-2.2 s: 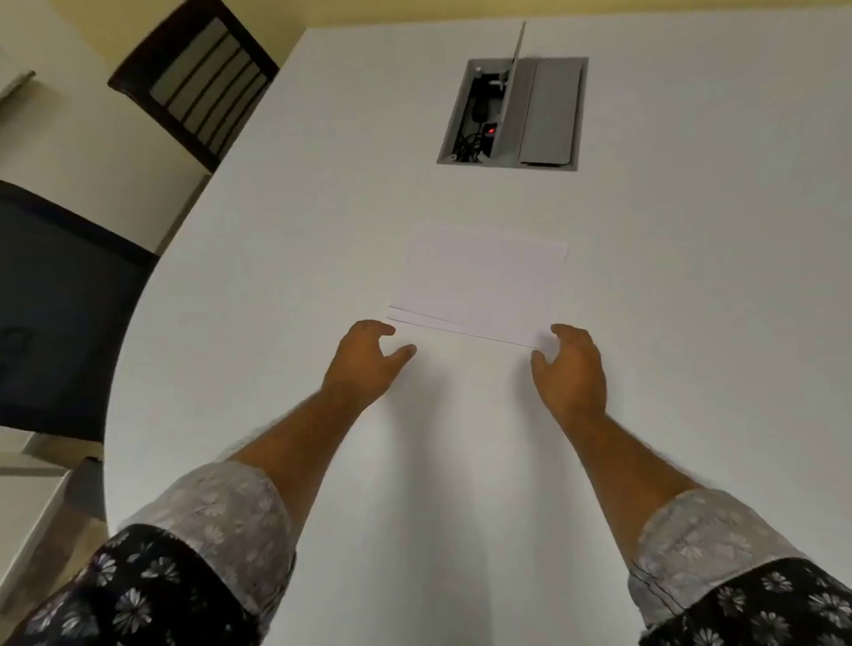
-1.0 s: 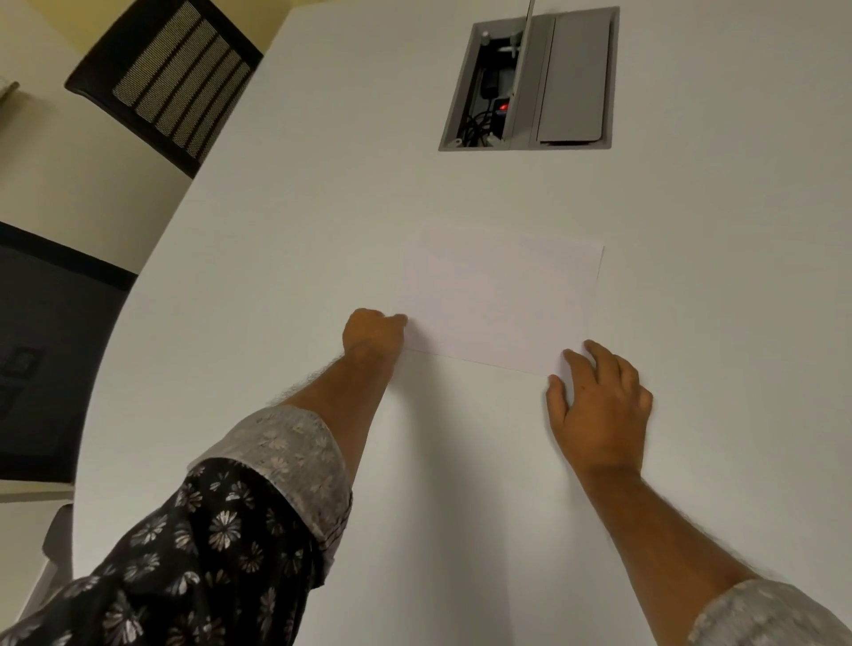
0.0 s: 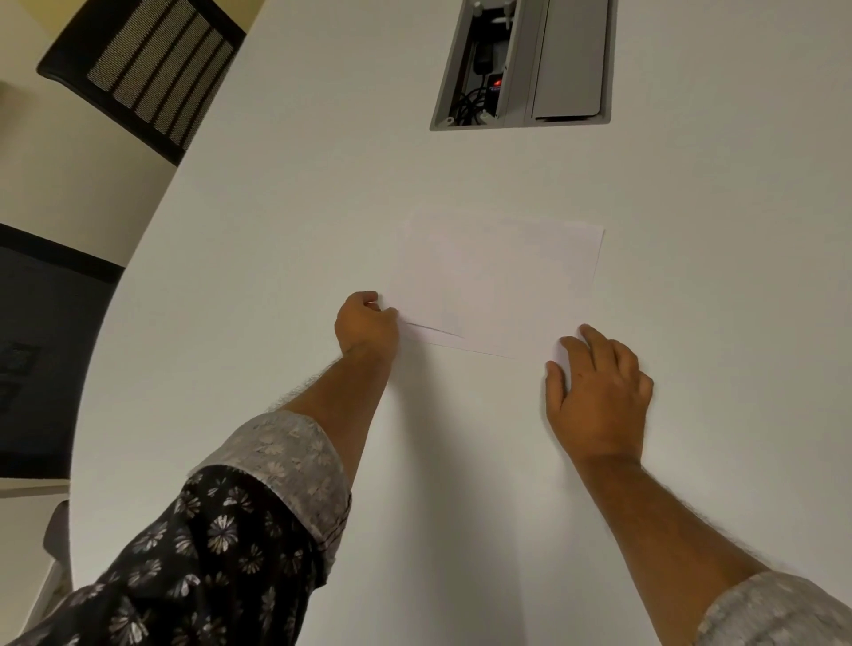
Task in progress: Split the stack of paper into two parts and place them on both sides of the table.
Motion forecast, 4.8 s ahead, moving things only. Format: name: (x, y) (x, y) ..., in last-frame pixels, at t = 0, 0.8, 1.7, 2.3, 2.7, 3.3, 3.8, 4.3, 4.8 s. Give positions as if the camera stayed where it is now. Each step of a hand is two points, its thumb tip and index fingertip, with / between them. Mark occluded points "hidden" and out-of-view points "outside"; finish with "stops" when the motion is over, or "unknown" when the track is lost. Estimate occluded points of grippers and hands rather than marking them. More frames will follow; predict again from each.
white paper sheet: (493, 284) (524, 245) (260, 400) (169, 417) (191, 394) stops
left hand: (389, 314)/(375, 300) (411, 297)/(416, 289) (18, 494)/(37, 474) (34, 464)/(29, 459) (83, 443)/(72, 442) (93, 459)/(81, 467) (330, 427)/(321, 411) (398, 320)/(371, 315) (391, 333)/(376, 317)
right hand: (562, 365)/(575, 345) (550, 379)/(599, 324) (348, 484)/(349, 481) (183, 451)/(200, 470) (207, 411)/(230, 404) (268, 445)/(284, 459) (501, 415)/(501, 435) (551, 356)/(590, 355) (557, 354)/(589, 351)

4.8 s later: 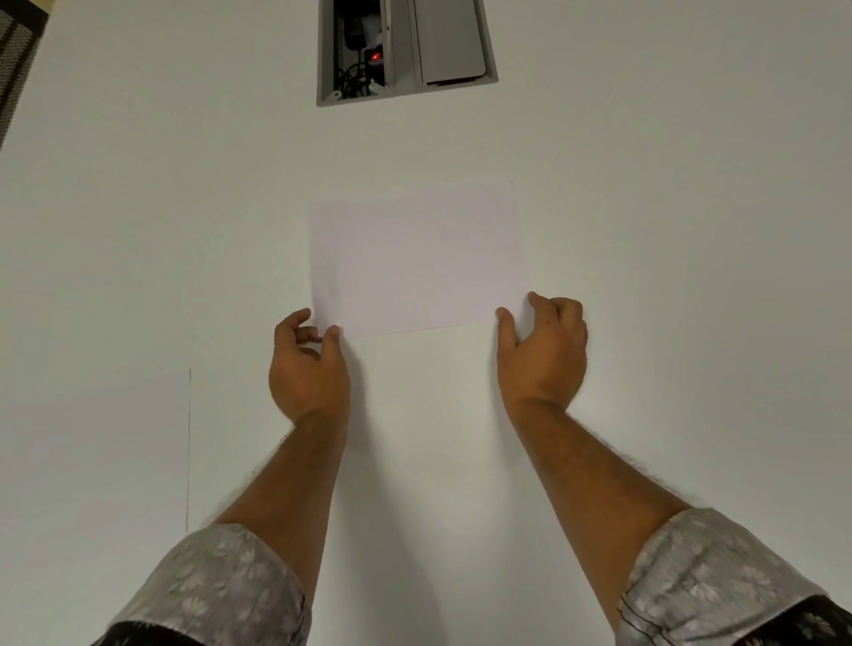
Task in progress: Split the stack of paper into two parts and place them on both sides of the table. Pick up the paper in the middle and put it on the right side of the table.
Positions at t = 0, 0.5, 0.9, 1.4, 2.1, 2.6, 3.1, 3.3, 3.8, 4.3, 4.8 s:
white paper sheet: (418, 260) (443, 235) (455, 280) (502, 486) (757, 514) (778, 390) (739, 367) (746, 335) stops
left hand: (331, 329)/(308, 315) (349, 299)/(352, 293) (360, 355)/(371, 335) outside outside/(689, 633) (760, 508)/(768, 490) (765, 509)/(729, 446) (745, 511)/(706, 442) (625, 635)/(591, 567) outside outside
right hand: (507, 311)/(534, 301) (511, 304)/(539, 301) (597, 331)/(562, 354) outside outside outside outside outside (812, 491)/(815, 464) (822, 606)/(816, 576) outside

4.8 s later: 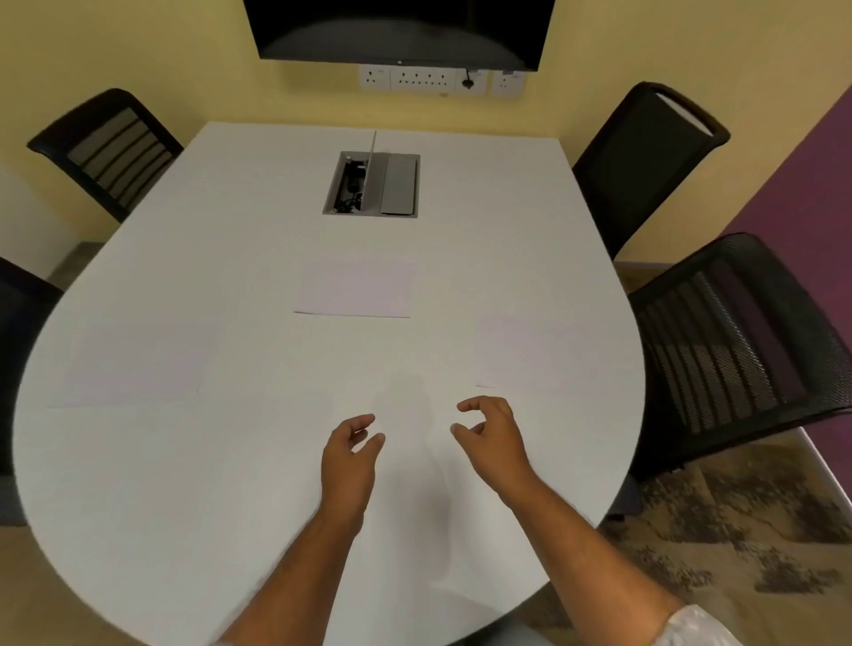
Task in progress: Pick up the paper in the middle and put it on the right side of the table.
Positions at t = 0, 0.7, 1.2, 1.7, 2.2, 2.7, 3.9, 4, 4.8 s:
white paper sheet: (355, 288) (355, 288) (355, 288) (355, 288) (355, 288) (362, 283) (412, 226) (432, 224) (554, 263)
left hand: (379, 437)/(372, 419) (412, 404)/(403, 388) (417, 396)/(407, 383) (323, 332)/(311, 329) (306, 308)/(288, 309) (299, 305)/(293, 308) (350, 232)/(364, 224) (361, 223)/(379, 214) (497, 296)/(498, 298)
right hand: (457, 428)/(458, 413) (489, 382)/(486, 365) (471, 355)/(465, 339) (405, 325)/(402, 311) (400, 319)/(399, 309) (400, 319)/(400, 308) (434, 293)/(451, 270) (445, 282)/(460, 256) (602, 255)/(597, 252)

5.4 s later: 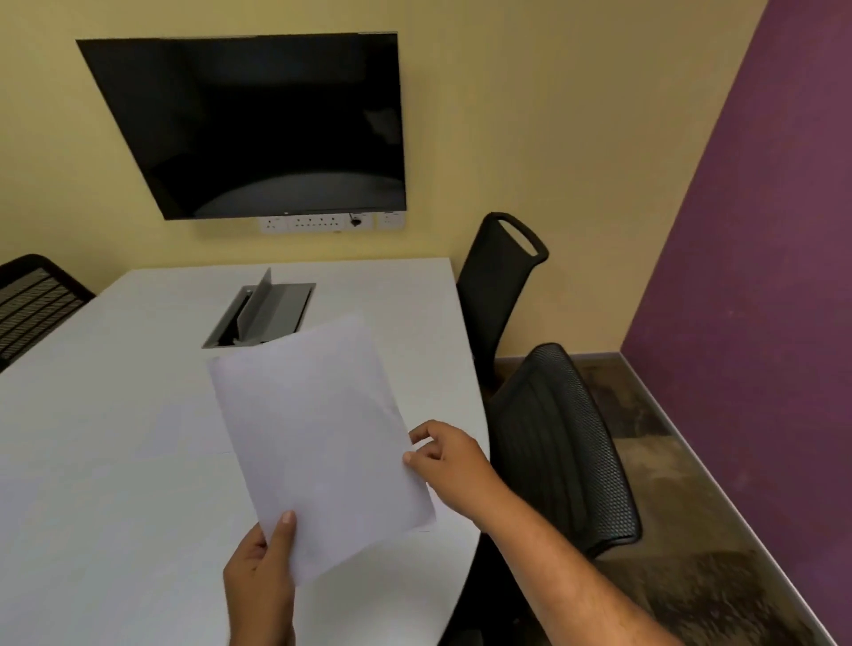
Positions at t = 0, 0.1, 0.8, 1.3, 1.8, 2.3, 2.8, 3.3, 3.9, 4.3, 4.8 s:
white paper sheet: (322, 446) (342, 433) (562, 347) (553, 322) (498, 286) (446, 283) (428, 295) (408, 314) stops
left hand: (294, 514)/(302, 513) (323, 501)/(331, 497) (567, 397)/(574, 394) (559, 350)/(559, 348) (505, 314)/(497, 307) (466, 300)/(453, 300) (448, 308)/(433, 312) (434, 318)/(407, 325) (434, 329)/(407, 324) (433, 324)/(405, 321) (468, 315)/(440, 314)
right hand: (409, 453)/(406, 447) (446, 441)/(438, 438) (629, 362)/(624, 361) (599, 314)/(592, 310) (534, 271)/(527, 269) (468, 263)/(458, 259) (445, 275)/(437, 271) (426, 290)/(416, 290) (428, 306)/(418, 301) (423, 299)/(415, 295) (448, 292)/(435, 290)

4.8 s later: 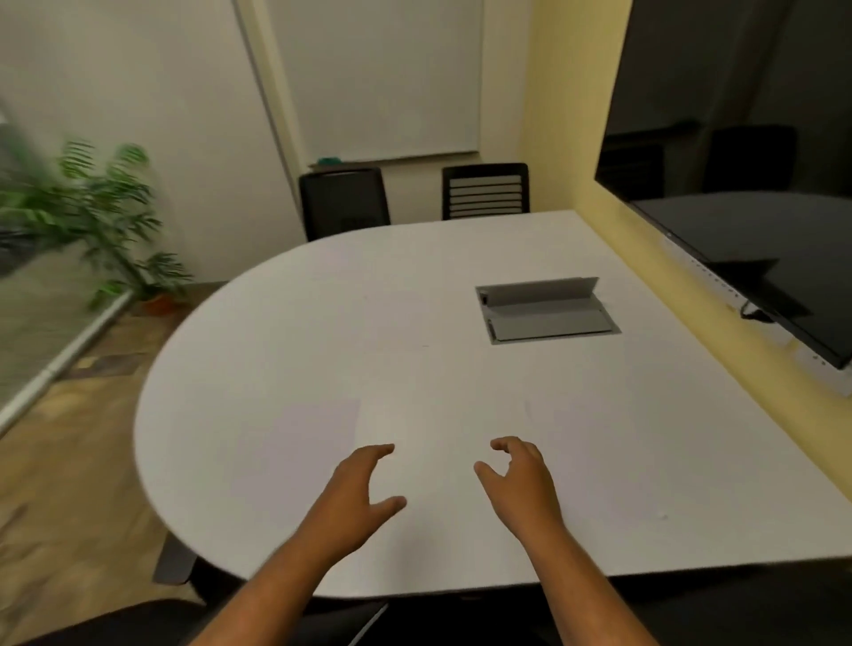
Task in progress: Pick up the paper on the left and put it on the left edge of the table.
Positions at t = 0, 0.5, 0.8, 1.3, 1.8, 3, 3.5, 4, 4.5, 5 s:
white paper sheet: (397, 320) (397, 320) (397, 320) (397, 320) (397, 320) (397, 320) (397, 320) (397, 320) (391, 323) (374, 306)
left hand: (404, 494)/(392, 442) (138, 592)/(137, 539) outside outside outside (159, 281)/(169, 275) (283, 280)/(290, 276) (361, 308)/(370, 294) (371, 290)/(375, 290) (362, 276)/(366, 276)
right hand: (480, 461)/(493, 442) (244, 494)/(267, 462) (22, 557)/(61, 517) outside (23, 394)/(62, 377) (187, 306)/(204, 307) (327, 318)/(340, 323) (356, 343)/(368, 348) stops

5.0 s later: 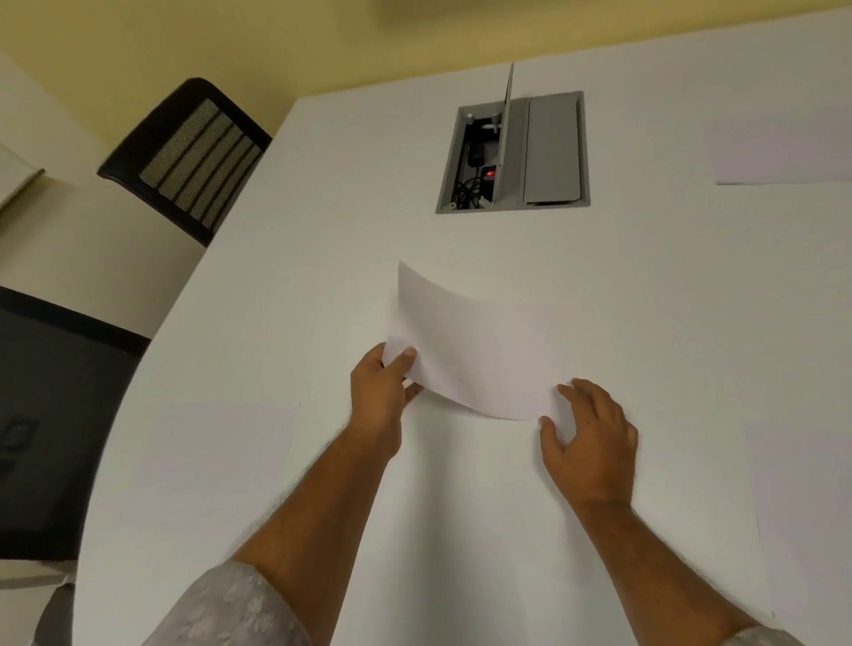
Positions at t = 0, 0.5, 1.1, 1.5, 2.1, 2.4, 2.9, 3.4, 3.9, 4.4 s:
white paper sheet: (479, 354) (330, 338) outside outside outside outside outside outside (63, 230) (138, 178)
left hand: (408, 353)/(411, 343) (199, 409)/(208, 379) outside outside outside outside outside outside outside (75, 140)/(83, 130)
right hand: (553, 424)/(566, 394) (389, 467)/(341, 472) outside outside outside outside outside outside outside (54, 207)/(68, 204)

